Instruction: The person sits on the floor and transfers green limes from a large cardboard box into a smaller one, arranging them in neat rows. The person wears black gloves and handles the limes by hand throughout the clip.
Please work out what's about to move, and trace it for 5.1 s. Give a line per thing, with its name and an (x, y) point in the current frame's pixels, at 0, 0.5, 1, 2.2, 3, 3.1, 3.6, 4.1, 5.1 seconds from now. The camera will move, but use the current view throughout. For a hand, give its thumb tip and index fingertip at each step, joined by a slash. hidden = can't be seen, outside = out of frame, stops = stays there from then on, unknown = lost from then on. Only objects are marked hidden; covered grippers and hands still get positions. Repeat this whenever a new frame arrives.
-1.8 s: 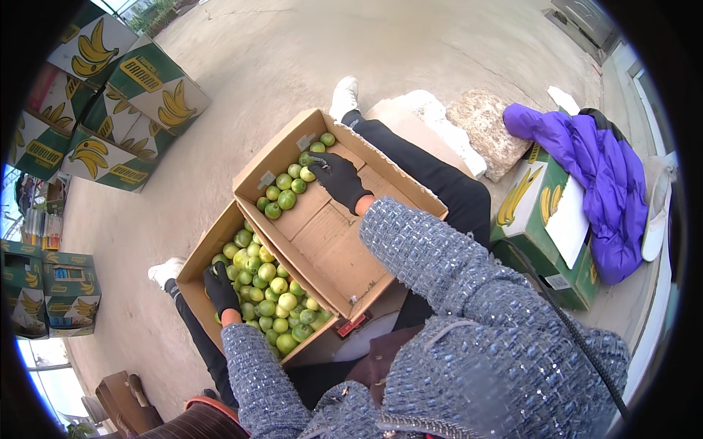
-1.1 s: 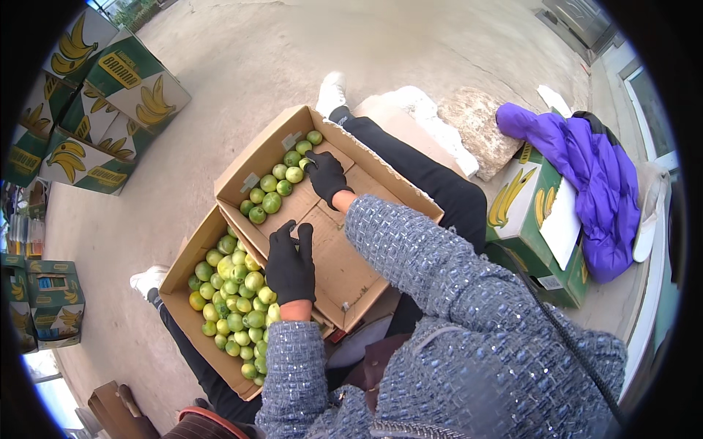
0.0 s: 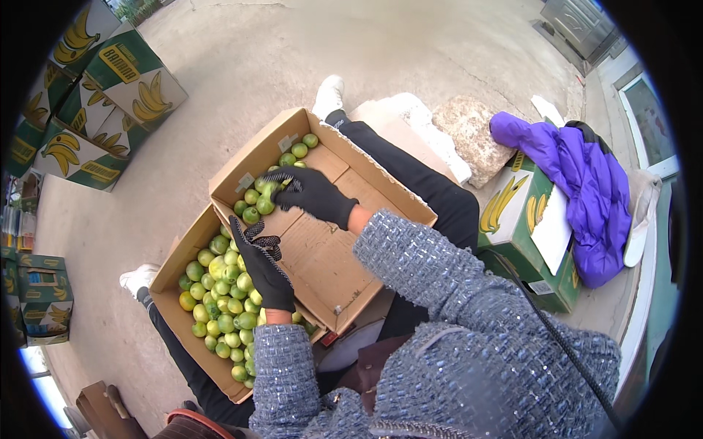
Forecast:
small green lime: (271, 191) (309, 159) stops
small pale lime: hidden hidden hidden hidden hidden hidden hidden (224, 258) (253, 231)
left hand: (252, 244)/(236, 220) (264, 236)/(251, 215) (238, 271)/(230, 256) (300, 238)/(279, 225) (294, 240)/(277, 231) (304, 233)/(287, 223) (207, 271)/(200, 259) (235, 267)/(217, 250) (240, 242)/(232, 229)
right hand: (277, 201)/(267, 180) (305, 164)/(309, 152) (275, 189)/(270, 176) (319, 150)/(327, 146) (314, 151)/(322, 154) (331, 139)/(345, 141) (271, 224)/(271, 225) (283, 221)/(283, 212) (258, 238)/(248, 213)

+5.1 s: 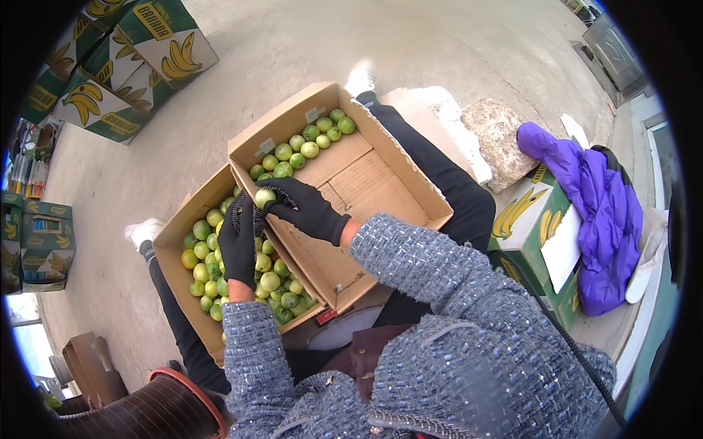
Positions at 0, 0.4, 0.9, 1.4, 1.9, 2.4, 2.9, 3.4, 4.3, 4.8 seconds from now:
small pale lime: hidden hidden (232, 202) (288, 191) stops
yellow-green lime: hidden hidden hidden (240, 218) (244, 219) (291, 205) (301, 175) (300, 175) (306, 174) (300, 175)
left hand: (250, 206)/(244, 193) (253, 218)/(246, 199) (234, 206)/(227, 199) (250, 225)/(235, 205) (254, 224)/(235, 209) (298, 214)/(275, 192) (294, 220)/(267, 198) (217, 253)/(206, 240) (251, 223)/(245, 206) (263, 222)/(257, 206)
right hand: (268, 205)/(263, 179) (277, 200)/(277, 189) (278, 178)/(276, 175) (286, 183)/(285, 190) (289, 184)/(292, 192) (295, 195)/(290, 202) (297, 178)/(302, 176) (297, 176)/(308, 169) (302, 182)/(308, 165) (296, 182)/(302, 174)

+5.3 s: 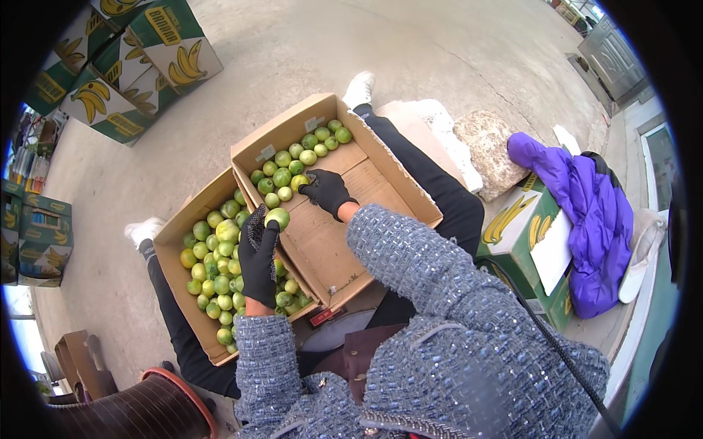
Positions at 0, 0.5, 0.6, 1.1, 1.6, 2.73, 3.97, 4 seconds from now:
light green lime: (277, 218) (280, 217) (284, 216) (286, 207) (314, 175) stops
left hand: (270, 223)/(266, 208) (275, 222)/(269, 207) (279, 221)/(271, 206) (285, 210)/(271, 197) (299, 212)/(280, 192) (325, 208)/(307, 186) (287, 218)/(258, 192) (294, 217)/(262, 190)
right hand: (298, 190)/(305, 180) (296, 186)/(304, 180) (296, 186)/(304, 180) (298, 186)/(298, 189) (318, 167)/(311, 172) (314, 171)/(316, 168) (288, 201)/(276, 192) (293, 195)/(282, 188)

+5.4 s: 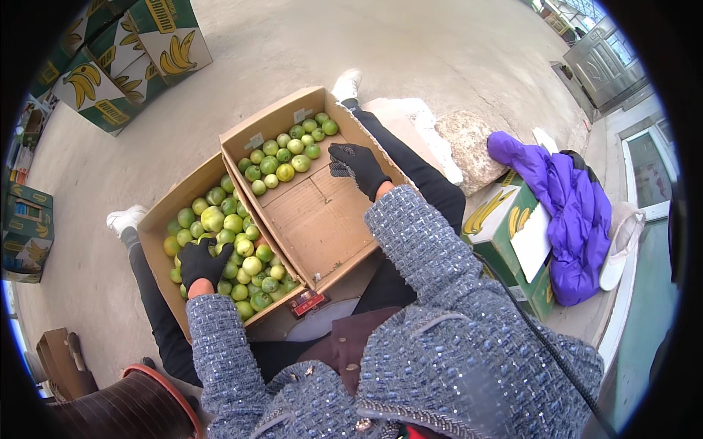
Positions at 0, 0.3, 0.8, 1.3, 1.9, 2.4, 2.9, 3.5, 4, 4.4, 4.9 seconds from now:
small yellowish lime: hidden hidden (216, 226) (323, 139) stops
yellow-green lime: hidden hidden (207, 244) (318, 238) (322, 236) (314, 230) (301, 183) (335, 142) stops
left hand: (230, 249)/(211, 241) (229, 252)/(210, 246) (231, 238)/(216, 223) (338, 233)/(315, 235) (345, 236)/(320, 237) (329, 225)/(313, 226) (282, 217)/(274, 197) (315, 222)/(307, 203) (313, 224)/(306, 205) (322, 221)/(312, 206) (293, 220)/(288, 197)
right hand: (332, 151)/(327, 152) (323, 168)/(321, 169) (285, 194)/(276, 182) (316, 137)/(317, 137) (318, 146)/(325, 146) (322, 144)/(323, 138) (299, 194)/(295, 176) (329, 147)/(338, 144) (332, 139)/(333, 141) (339, 136)/(346, 140) (307, 222)/(294, 222)

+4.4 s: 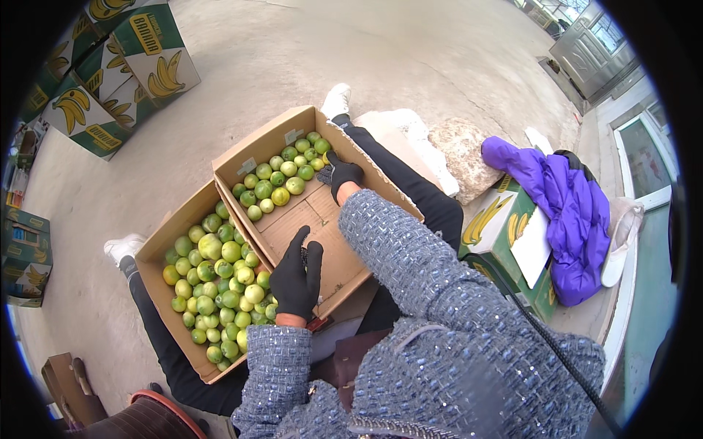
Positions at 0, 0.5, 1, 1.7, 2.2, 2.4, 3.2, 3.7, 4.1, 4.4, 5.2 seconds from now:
pale green lime: hidden hidden hidden hidden hidden hidden hidden (203, 300) (266, 266) (273, 223) (269, 215)
left hand: (317, 247)/(306, 231) (288, 249)/(281, 224) (300, 247)/(292, 228) (279, 253)/(257, 223) (324, 243)/(293, 212) (315, 248)/(290, 216) (297, 244)/(274, 220) (210, 305)/(198, 288) (279, 275)/(250, 244) (296, 273)/(258, 250) (279, 277)/(251, 257)
right hand: (328, 155)/(335, 158) (302, 249)/(289, 248) (318, 169)/(325, 161) (293, 268)/(282, 247) (282, 215)/(278, 216) (266, 226)/(263, 229) (268, 227)/(271, 227) (282, 235)/(279, 239) (274, 261)/(265, 266) (276, 225)/(276, 232) (266, 213)/(281, 221)

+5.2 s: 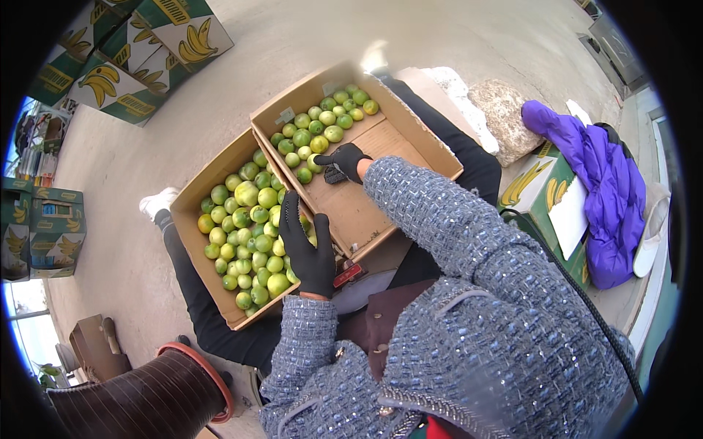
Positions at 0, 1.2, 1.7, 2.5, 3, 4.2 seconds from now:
green lime: hidden (263, 240) (257, 234) (299, 226) (299, 226) (318, 160)
left hand: (321, 218)/(294, 197) (272, 244)/(259, 230) (265, 237)/(251, 224) (304, 231)/(289, 218) (305, 231)/(289, 217) (326, 163)/(314, 152)
right hand: (312, 159)/(328, 170) (310, 170)/(323, 166) (312, 171)/(326, 164) (313, 179)/(323, 163) (320, 171)/(323, 166) (323, 163)/(323, 163)

